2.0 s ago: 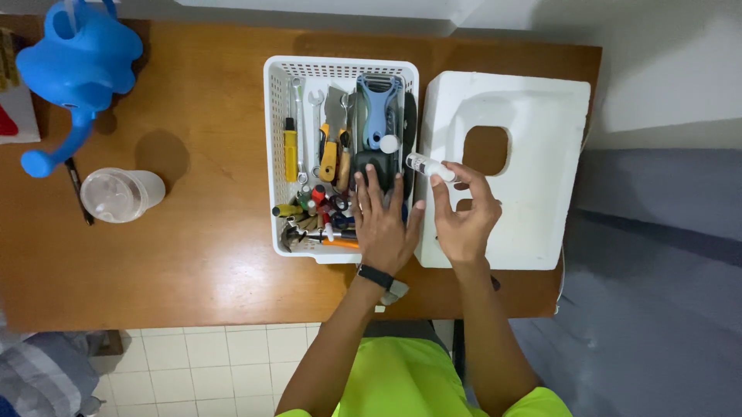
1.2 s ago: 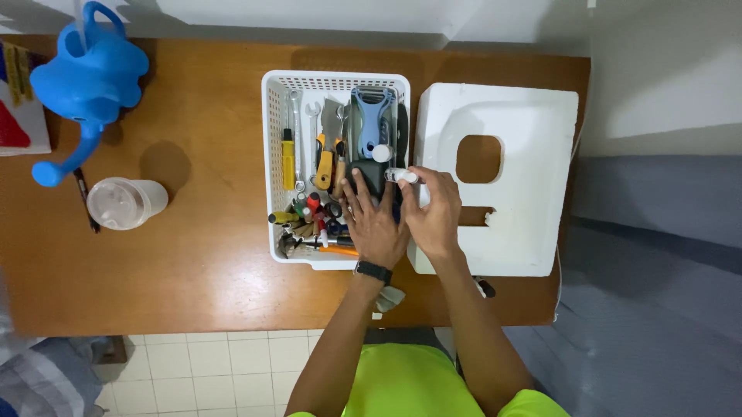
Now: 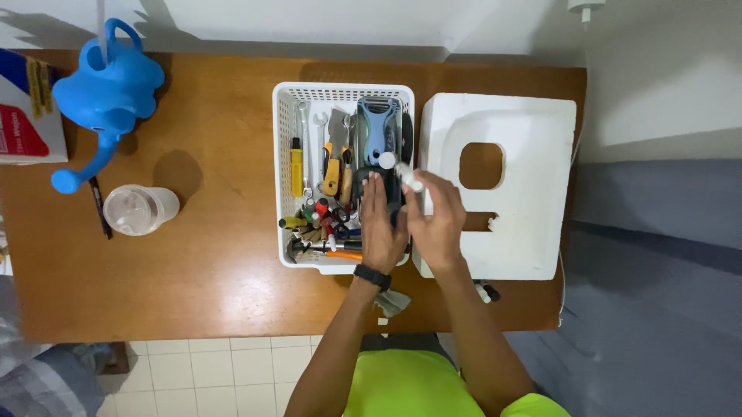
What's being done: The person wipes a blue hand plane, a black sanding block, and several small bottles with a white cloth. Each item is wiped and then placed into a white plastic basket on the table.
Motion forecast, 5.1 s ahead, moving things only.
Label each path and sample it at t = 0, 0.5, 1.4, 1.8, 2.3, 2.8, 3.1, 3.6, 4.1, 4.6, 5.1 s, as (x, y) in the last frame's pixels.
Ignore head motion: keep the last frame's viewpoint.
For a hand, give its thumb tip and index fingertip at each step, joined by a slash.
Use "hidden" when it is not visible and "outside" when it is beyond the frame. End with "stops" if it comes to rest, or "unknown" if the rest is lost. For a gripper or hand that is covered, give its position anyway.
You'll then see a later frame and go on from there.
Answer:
small clear bottle with white cap: (408, 176) (400, 140) (392, 135) stops
small green bottle with white cap: (481, 292) (481, 292) (481, 292) (481, 292) (481, 292) (477, 296) (459, 308) (373, 324) (357, 312) (351, 311) (345, 316)
small purple bottle with dark cap: (492, 293) (492, 293) (492, 293) (492, 293) (492, 293) (492, 293) (492, 293) (438, 317) (409, 289) (399, 283) (399, 283)
grayish-white cloth: (393, 302) (393, 302) (393, 302) (393, 302) (393, 302) (393, 302) (393, 302) (393, 302) (393, 302) (393, 302) (360, 317)
left hand: (402, 212)/(379, 174) (406, 203)/(378, 167) (405, 209)/(378, 174) (412, 270)/(398, 236) (428, 338)/(429, 325) (419, 351)/(419, 337) (437, 358)/(433, 335) (370, 340)/(378, 338) (352, 326)/(354, 313) (341, 323)/(352, 321) (336, 325)/(346, 325)
right hand: (406, 186)/(415, 174) (403, 146)/(409, 132) (408, 160)/(412, 141) (464, 267)/(465, 254) (493, 327)/(505, 314) (482, 302)/(489, 292) (459, 319)/(464, 311) (440, 319)/(441, 301) (400, 290)/(407, 282) (400, 295)/(410, 284) (370, 320)/(372, 321)

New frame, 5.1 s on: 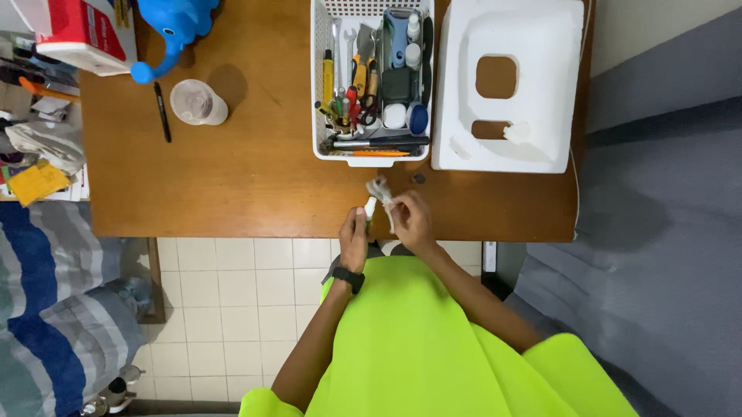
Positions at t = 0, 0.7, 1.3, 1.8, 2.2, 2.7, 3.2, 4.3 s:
small green bottle with white cap: (369, 211) (401, 208) (395, 179) (391, 156) (393, 158) (418, 183) (415, 186) (427, 177)
grayish-white cloth: (384, 197) (416, 191) (440, 155) (422, 188) (416, 201) (436, 189) (459, 174) (446, 184)
left hand: (361, 212)/(370, 217) (398, 178)/(419, 196) (412, 156)/(429, 165) (388, 148)/(396, 130) (385, 153)/(403, 148) (414, 167)/(423, 160) (417, 180)/(424, 164) (411, 187)/(424, 199)
right hand: (392, 205)/(394, 203) (406, 198)/(426, 177) (430, 161)/(445, 134) (427, 190)/(421, 157) (418, 201)/(416, 189) (433, 165)/(419, 183) (463, 180)/(450, 156) (429, 181)/(420, 174)

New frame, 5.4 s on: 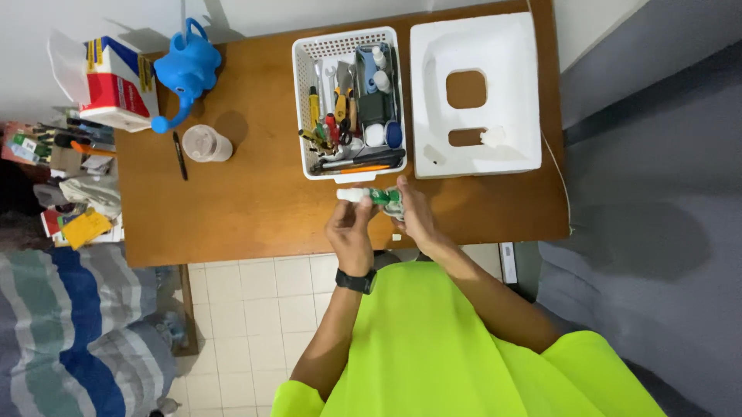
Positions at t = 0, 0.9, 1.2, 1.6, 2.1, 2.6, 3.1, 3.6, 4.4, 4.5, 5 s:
small green bottle with white cap: (369, 196) (394, 230) (404, 226) (431, 202) (411, 113) (387, 84) (387, 84) (385, 87) (388, 92) (387, 90) (391, 56)
grayish-white cloth: (394, 210) (428, 211) (428, 192) stops
left hand: (368, 201)/(360, 189) (400, 230)/(389, 223) (415, 226)/(402, 219) (426, 211)/(423, 200) (401, 152)/(384, 135) (398, 127)/(380, 108) (396, 124)/(380, 108) (396, 133)/(381, 113) (403, 125)/(379, 95) (407, 125)/(379, 92) (399, 110)/(369, 78)
right hand: (401, 176)/(389, 202) (422, 206)/(429, 213) (436, 203)/(441, 200) (425, 207)/(425, 189) (412, 115)/(416, 100) (386, 87)/(389, 74) (385, 85)/(386, 72) (383, 88)/(383, 77) (385, 94)/(389, 81) (386, 92)/(387, 80) (390, 57)/(394, 40)

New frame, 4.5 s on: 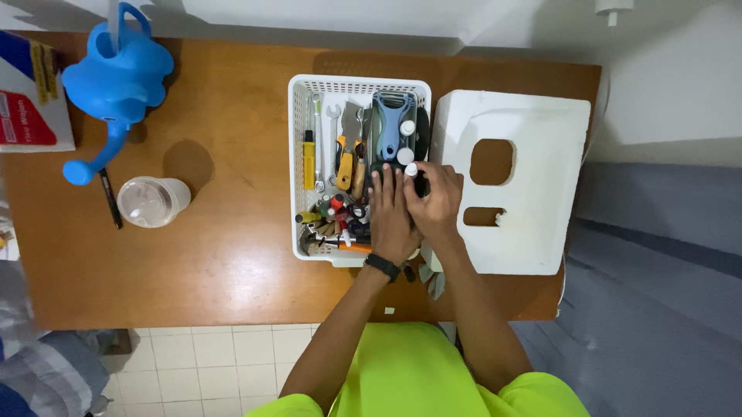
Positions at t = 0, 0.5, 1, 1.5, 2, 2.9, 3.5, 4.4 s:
small green bottle with white cap: (410, 171) (435, 161) (437, 137) (422, 113) (411, 119) (415, 100) stops
small purple bottle with dark cap: (408, 273) (408, 273) (408, 273) (408, 273) (408, 273) (408, 273) (408, 273) (403, 292)
left hand: (428, 218)/(399, 170) (423, 202)/(392, 158) (423, 187)/(399, 147) (425, 167)/(413, 125) (421, 171)/(407, 130) (418, 211)/(414, 176) (384, 310)/(391, 294) (409, 297)/(405, 285)
right hand: (409, 176)/(415, 166) (434, 165)/(448, 154) (438, 139)/(453, 130) (423, 111)/(432, 102) (414, 119)/(418, 108) (451, 184)/(448, 168) (420, 311)/(428, 286) (419, 296)/(414, 290)

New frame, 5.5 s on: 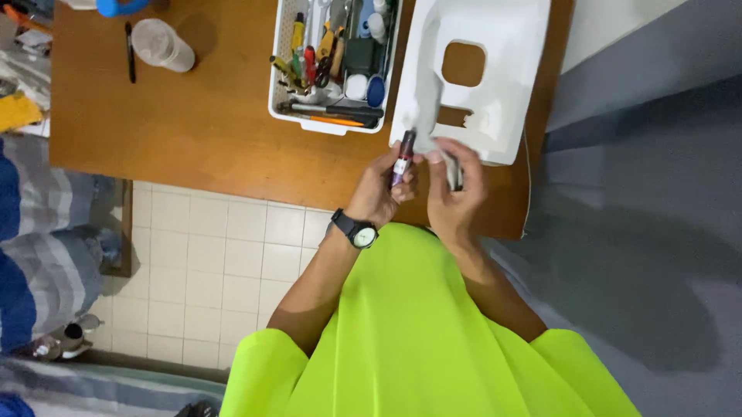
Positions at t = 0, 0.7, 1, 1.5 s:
small purple bottle with dark cap: (402, 159) (387, 160) (352, 152) (349, 107)
grayish-white cloth: (448, 168) (391, 128) (368, 129) (337, 126)
left hand: (398, 141)/(422, 158) (394, 141)/(398, 165) (356, 128)/(358, 155) (334, 99)/(356, 110)
right hand: (433, 152)/(441, 143) (408, 133)/(408, 118) (359, 128)/(365, 127) (336, 159)/(326, 143)

